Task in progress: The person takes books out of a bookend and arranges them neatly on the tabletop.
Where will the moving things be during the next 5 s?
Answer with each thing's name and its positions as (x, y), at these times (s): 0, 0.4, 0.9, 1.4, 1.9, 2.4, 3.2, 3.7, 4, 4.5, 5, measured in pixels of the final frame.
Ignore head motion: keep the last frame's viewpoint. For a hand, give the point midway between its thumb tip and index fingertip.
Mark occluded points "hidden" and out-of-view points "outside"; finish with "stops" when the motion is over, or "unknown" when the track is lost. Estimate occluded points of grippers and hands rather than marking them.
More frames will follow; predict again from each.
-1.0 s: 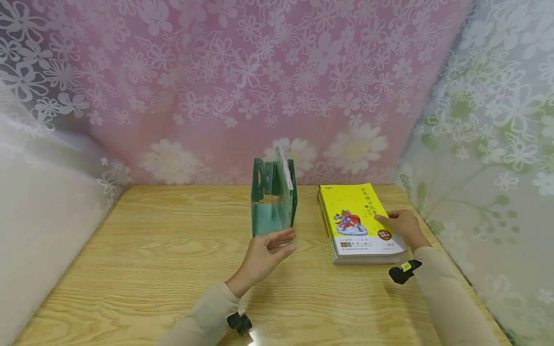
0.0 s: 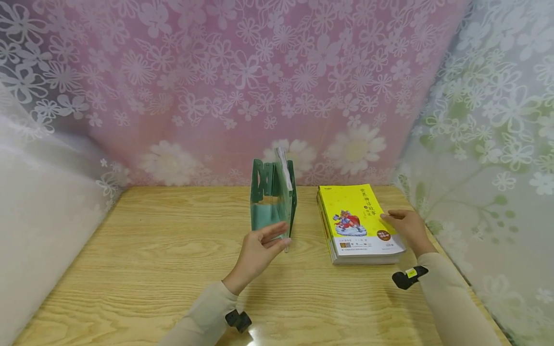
light green picture book: (285, 194) (285, 194) (285, 194) (285, 194) (284, 196) (286, 196) (283, 202) (276, 205) (273, 210) (263, 221) (255, 229)
left hand: (294, 231) (293, 227) (292, 219) (292, 210) (296, 208) (295, 208) (287, 214) (281, 220) (274, 225) (262, 231) (252, 236)
right hand: (390, 212) (387, 210) (378, 211) (359, 221) (348, 230) (344, 234) (343, 236) (342, 236) (341, 236) stops

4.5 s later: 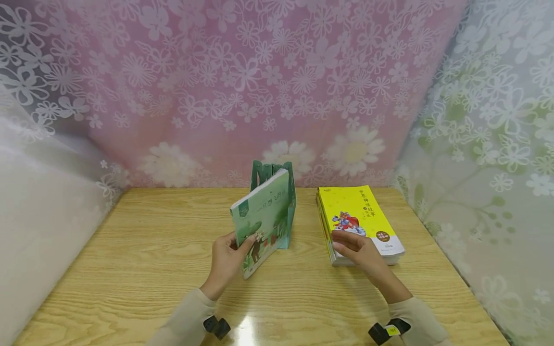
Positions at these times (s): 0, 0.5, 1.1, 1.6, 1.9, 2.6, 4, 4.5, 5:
light green picture book: (262, 222) (254, 230) (256, 241) (271, 245) (281, 245) (298, 243) (352, 208) (367, 206) (360, 214)
left hand: (261, 232) (251, 237) (250, 246) (263, 249) (273, 252) (288, 243) (261, 238) (253, 241) (248, 242)
right hand: (338, 237) (336, 238) (332, 240) (325, 241) (320, 243) (326, 243) (376, 211) (388, 203) (382, 210)

